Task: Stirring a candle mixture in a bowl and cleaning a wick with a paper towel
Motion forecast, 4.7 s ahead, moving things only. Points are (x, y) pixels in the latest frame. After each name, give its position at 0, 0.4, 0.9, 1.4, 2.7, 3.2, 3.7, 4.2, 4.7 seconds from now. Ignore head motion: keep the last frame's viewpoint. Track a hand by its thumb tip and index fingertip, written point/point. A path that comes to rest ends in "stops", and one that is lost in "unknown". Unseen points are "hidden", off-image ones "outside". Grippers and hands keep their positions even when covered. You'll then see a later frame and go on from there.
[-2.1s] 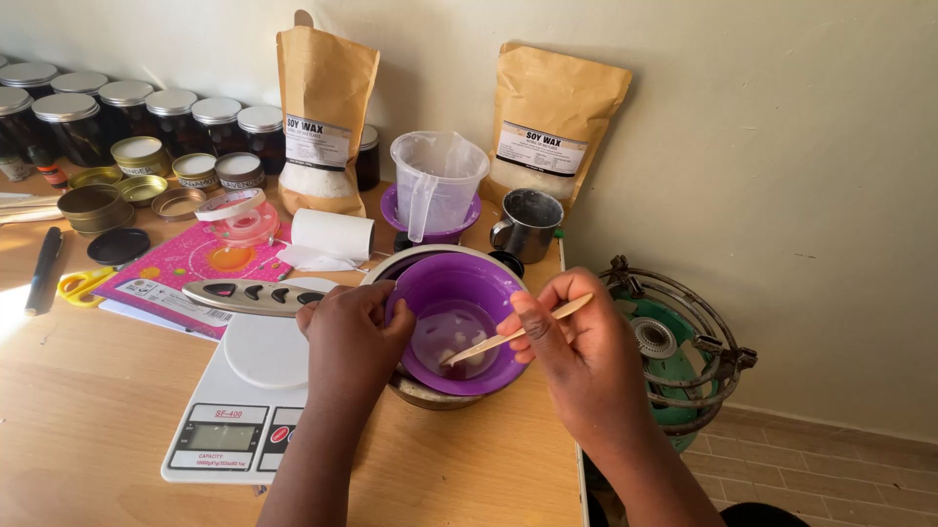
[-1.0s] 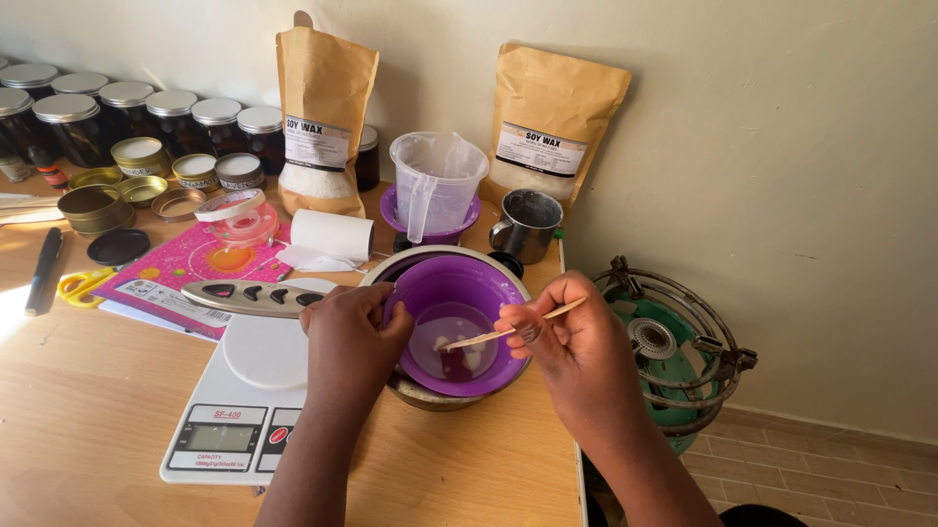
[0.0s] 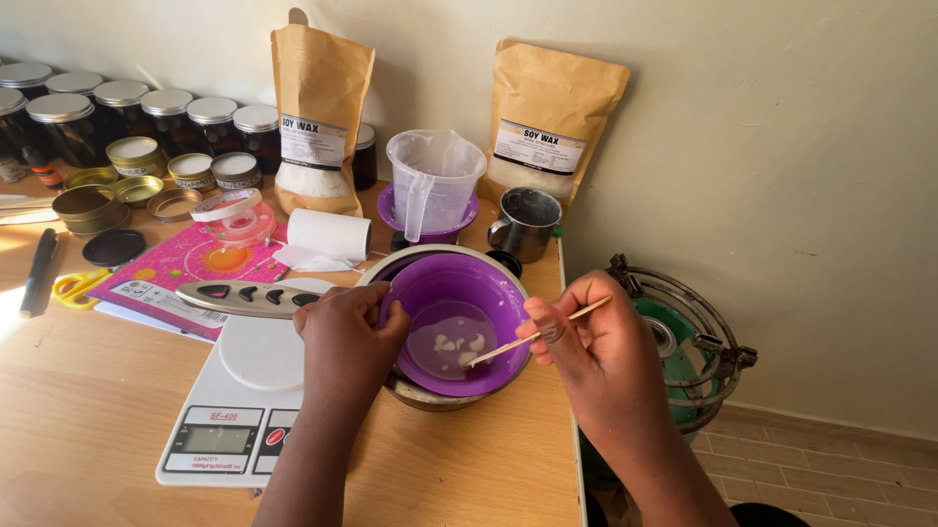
wooden stirring stick: (538, 334) (540, 332) (534, 334) (515, 350) (539, 321) (518, 318) (532, 337) (534, 318) (518, 315)
right hand: (537, 308)/(550, 326) (542, 304)/(560, 323) (538, 306)/(552, 325) (511, 345)/(528, 349) (545, 293)/(561, 310) (524, 304)/(536, 315) (549, 295)/(548, 312) (546, 298)/(550, 306) (524, 315)/(530, 304)

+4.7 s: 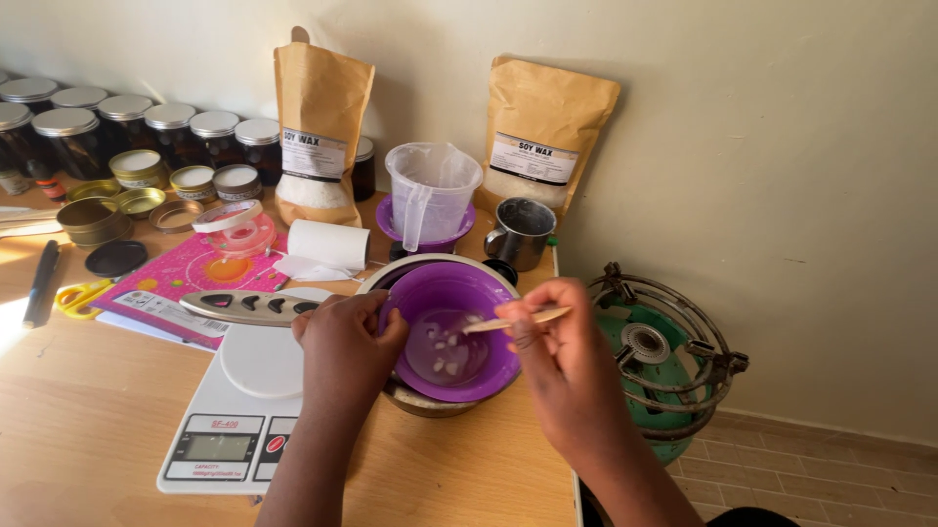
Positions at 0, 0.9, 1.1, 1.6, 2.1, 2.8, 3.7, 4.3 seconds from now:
wooden stirring stick: (513, 321) (528, 334) (488, 335) (513, 336) (536, 314) (536, 304) (609, 291) (532, 312)
left hand: (391, 319)/(380, 343) (389, 318)/(380, 343) (391, 319)/(382, 341) (391, 319)/(385, 341) (390, 318)/(383, 341) (394, 317)/(390, 303) (388, 320)/(378, 342) (393, 318)/(391, 305)
right hand: (519, 320)/(524, 310) (536, 316)/(541, 334) (509, 337)/(501, 338) (544, 314)/(531, 318) (582, 295)/(559, 292) (598, 275)/(573, 277) (677, 264)/(659, 267) (597, 294)/(589, 290)

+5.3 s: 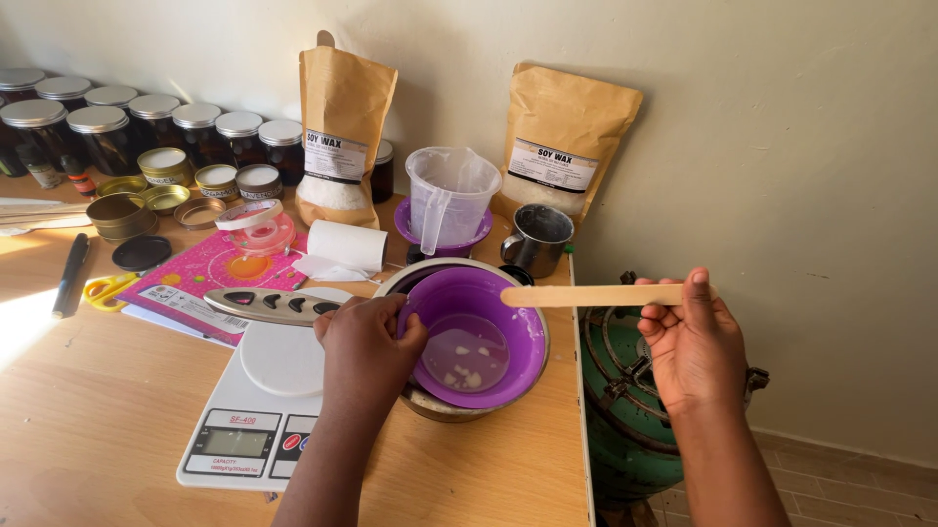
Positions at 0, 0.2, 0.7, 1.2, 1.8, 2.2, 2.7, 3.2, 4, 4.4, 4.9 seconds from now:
wooden stirring stick: (607, 296) (605, 286) (612, 296) (593, 298) (587, 333) (608, 317) (594, 297) (551, 350) (504, 360) (520, 371) (494, 367)
left hand: (408, 323)/(396, 345) (407, 323)/(393, 345) (409, 324)/(397, 345) (414, 322)/(410, 312) (408, 322)/(396, 346) (409, 322)/(397, 344) (411, 319)/(408, 303) (410, 322)/(396, 346) stops
right hand: (700, 270)/(668, 285) (689, 265)/(663, 279) (695, 278)/(668, 292) (658, 281)/(638, 288) (635, 302)/(615, 316) (678, 294)/(643, 296) (671, 279)/(641, 278) (607, 311)/(574, 326) (534, 374)/(518, 368) (540, 362)/(532, 373) (506, 379)/(509, 373)

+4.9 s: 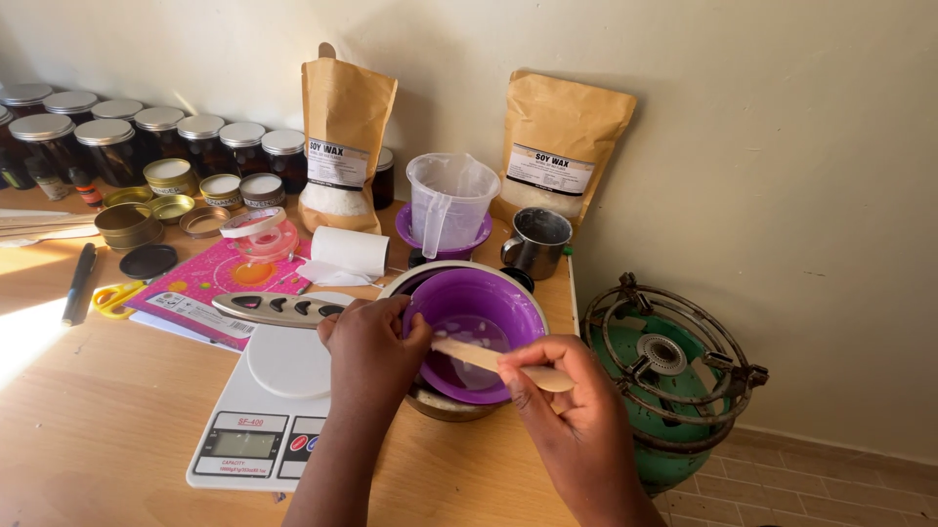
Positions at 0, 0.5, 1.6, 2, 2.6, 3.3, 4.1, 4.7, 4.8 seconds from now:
wooden stirring stick: (495, 362) (495, 333) (495, 338) (516, 339) (509, 358) (524, 348) (537, 347) (528, 343) (503, 351)
right hand: (508, 372)/(511, 367) (501, 332)/(504, 322) (507, 341)/(501, 344) (527, 343)/(523, 344) (517, 359)/(515, 365) (540, 362)/(535, 359) (545, 346)/(544, 360) (539, 354)/(533, 348) (530, 364)/(522, 365)

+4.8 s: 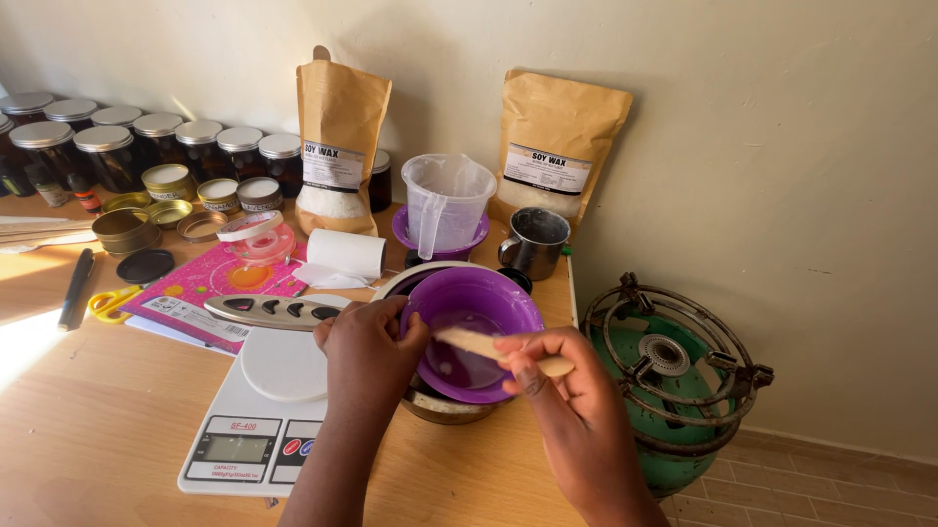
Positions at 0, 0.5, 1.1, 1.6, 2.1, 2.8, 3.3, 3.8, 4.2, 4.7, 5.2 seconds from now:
wooden stirring stick: (495, 348) (523, 341) (528, 350) (506, 359) (537, 368) (522, 342) (532, 364) (552, 370) (548, 373) (555, 343) (531, 336)
right hand: (523, 362)/(515, 363) (537, 352)/(531, 348) (532, 355)/(531, 358) (526, 355)/(518, 363) (555, 345)/(554, 364) (538, 351)/(538, 352) (559, 352)/(553, 358) (605, 332)/(591, 352) (600, 336)/(589, 344) (593, 326)/(582, 325) (568, 322)/(560, 325)

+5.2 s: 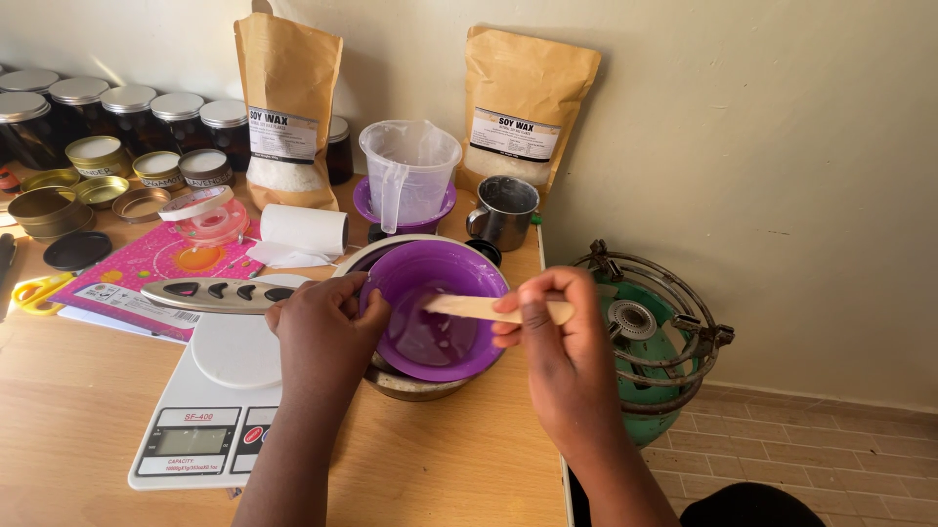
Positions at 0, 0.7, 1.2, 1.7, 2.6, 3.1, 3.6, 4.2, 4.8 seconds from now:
wooden stirring stick: (495, 309) (523, 323) (496, 321) (522, 334) (520, 315) (504, 310) (508, 316) (492, 312) (523, 339)
right hand: (532, 293)/(525, 296) (565, 298)/(562, 296) (534, 308)/(530, 305) (577, 293)/(569, 302) (550, 292)/(546, 290) (526, 299)/(532, 292) (524, 306)/(535, 293) (523, 311)/(521, 297) (567, 299)/(563, 303)

